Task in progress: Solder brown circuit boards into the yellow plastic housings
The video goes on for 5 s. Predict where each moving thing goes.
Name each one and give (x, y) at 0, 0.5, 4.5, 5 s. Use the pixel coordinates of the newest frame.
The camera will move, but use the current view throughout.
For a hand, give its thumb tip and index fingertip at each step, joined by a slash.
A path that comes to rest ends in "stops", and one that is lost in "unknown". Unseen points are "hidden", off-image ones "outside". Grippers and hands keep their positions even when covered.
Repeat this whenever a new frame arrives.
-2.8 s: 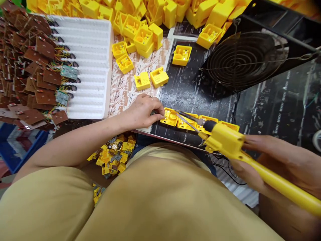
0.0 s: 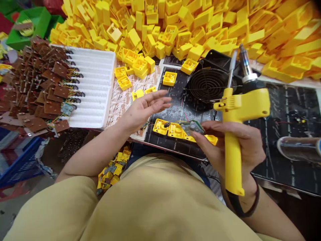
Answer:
yellow soldering gun: (238, 110) (215, 122) (207, 153) (214, 143)
brown and green circuit board: (193, 127) (169, 133) hidden hidden
left hand: (175, 104)/(176, 98) (190, 119)/(178, 119) (171, 122)/(170, 126) (172, 122)/(169, 125)
right hand: (190, 134)/(209, 126) (177, 144)/(193, 133) (210, 162)/(218, 168) unknown

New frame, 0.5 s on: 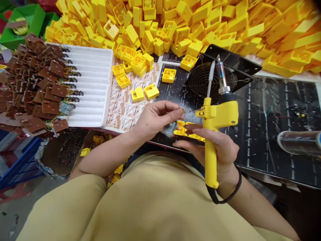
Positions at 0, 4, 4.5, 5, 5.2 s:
yellow soldering gun: (216, 117) (208, 149) (214, 138) (220, 129) (222, 125)
yellow plastic housing: hidden hidden hidden (167, 126) (133, 142)
yellow plastic housing: (181, 129) (181, 129) (181, 129) (177, 127) (145, 142)
left hand: (191, 114)/(178, 116) (171, 119)/(169, 123) (172, 119)/(169, 122) (171, 136)/(175, 120) (141, 149)/(146, 140)
right hand: (177, 141)/(194, 128) (211, 157)/(219, 163) unknown

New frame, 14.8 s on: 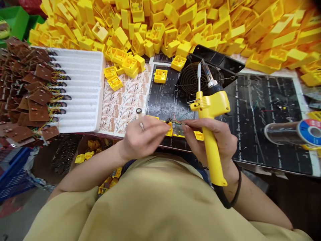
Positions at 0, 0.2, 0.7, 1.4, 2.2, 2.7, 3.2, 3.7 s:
yellow soldering gun: (211, 107) (210, 112) (224, 113) (206, 117) (179, 113) (182, 123) (185, 133) (188, 144)
brown and green circuit board: (178, 129) (174, 132) (186, 133) (174, 138) (141, 129) stops
left hand: (165, 132)/(173, 130) (171, 117)/(173, 119) (184, 126)/(185, 115) (190, 127)/(181, 129) (145, 122)/(147, 124) (152, 118)/(153, 120) (157, 120)/(156, 122) (156, 120)/(156, 122)
right hand: (183, 129)/(191, 125) (182, 136)/(186, 132) (190, 134)/(198, 135) (179, 137)/(187, 134) (164, 134)/(167, 126) unknown

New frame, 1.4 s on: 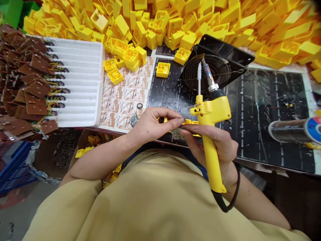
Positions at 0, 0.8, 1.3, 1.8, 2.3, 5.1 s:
yellow soldering gun: (211, 112) (182, 109) (184, 118) (187, 128) (191, 140) (194, 113)
brown and green circuit board: (177, 133) (142, 124) (139, 124) (139, 124) (139, 124) hidden
left hand: (194, 122)/(183, 124) (146, 118)/(148, 120) (153, 113)/(154, 115) (158, 115)/(157, 118) (157, 115)/(157, 118) (149, 122)/(152, 102)
right hand: (182, 133)/(190, 129) (165, 129)/(168, 121) unknown

